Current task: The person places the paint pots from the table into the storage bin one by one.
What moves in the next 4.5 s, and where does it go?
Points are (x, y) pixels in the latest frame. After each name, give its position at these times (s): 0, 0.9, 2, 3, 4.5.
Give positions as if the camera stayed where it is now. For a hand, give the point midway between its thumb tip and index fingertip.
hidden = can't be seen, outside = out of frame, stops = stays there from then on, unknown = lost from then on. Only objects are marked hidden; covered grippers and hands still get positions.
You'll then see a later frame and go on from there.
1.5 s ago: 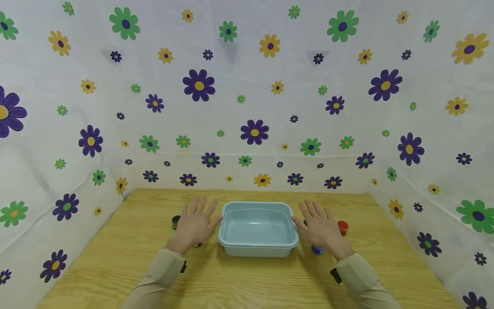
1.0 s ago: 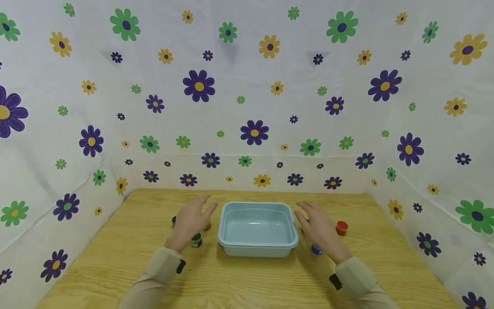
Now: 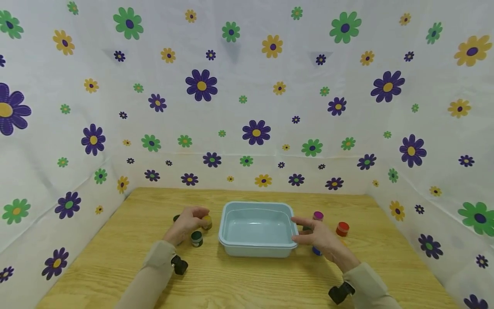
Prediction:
yellow paint pot: (207, 222) (208, 221) (227, 203) (259, 210) (275, 223)
left hand: (211, 214) (213, 216) (232, 200) (264, 208) (278, 223)

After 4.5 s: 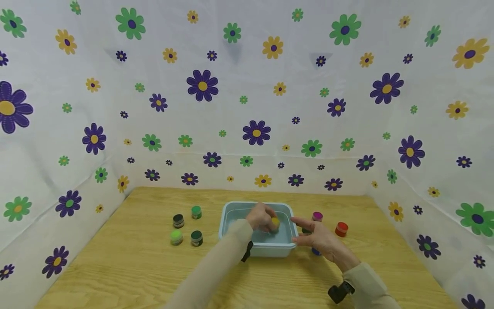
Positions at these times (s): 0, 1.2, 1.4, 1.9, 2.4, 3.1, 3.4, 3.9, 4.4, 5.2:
left hand: (277, 223) (279, 220) (279, 220) (276, 214) (259, 205) (236, 204) (227, 206) (211, 215) (204, 226) (202, 235)

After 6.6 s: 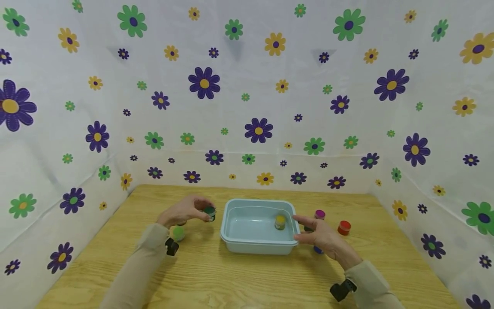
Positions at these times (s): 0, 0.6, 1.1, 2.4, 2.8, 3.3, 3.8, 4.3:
dark green paint pot: (209, 214) (227, 212) (242, 212) (262, 206) (268, 211) (267, 217) (267, 221) (268, 222)
left hand: (216, 212) (233, 209) (247, 210) (267, 205) (272, 211) (271, 216) stops

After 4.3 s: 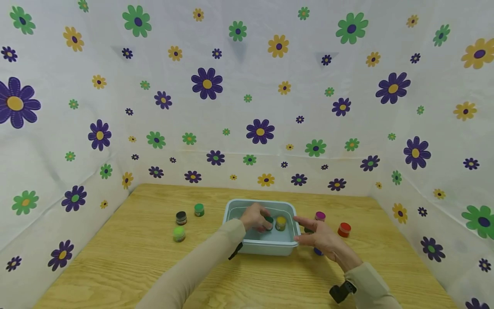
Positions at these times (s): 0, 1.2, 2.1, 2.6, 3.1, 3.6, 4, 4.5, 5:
left hand: (272, 220) (273, 212) (262, 208) (243, 206) (221, 210) (201, 216) (190, 222) (187, 232) (190, 229)

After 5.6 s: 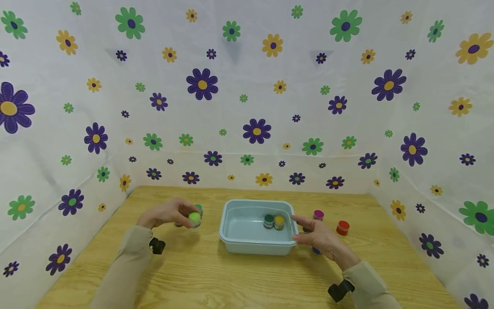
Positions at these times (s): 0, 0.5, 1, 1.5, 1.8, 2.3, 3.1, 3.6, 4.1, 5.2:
lime green paint pot: (194, 220) (210, 210) (224, 210) (237, 212) (244, 210) (253, 212) (256, 220) stops
left hand: (201, 218) (215, 210) (229, 210) (243, 209) (250, 208) (258, 210) (260, 217) (259, 218) (261, 217) (257, 202)

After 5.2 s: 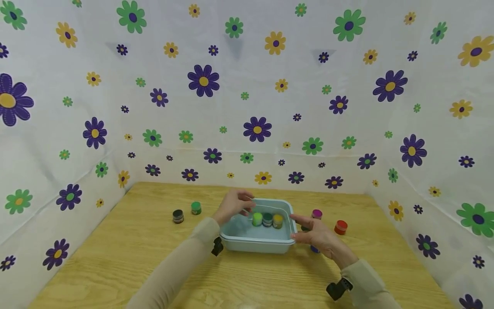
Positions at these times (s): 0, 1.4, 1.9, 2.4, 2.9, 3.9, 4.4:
emerald green paint pot: (196, 208) (196, 208) (196, 207) (196, 207) (197, 202) (215, 195) (227, 196)
left hand: (256, 200) (205, 194) (203, 203) (202, 204) (203, 198) (220, 192) (231, 193)

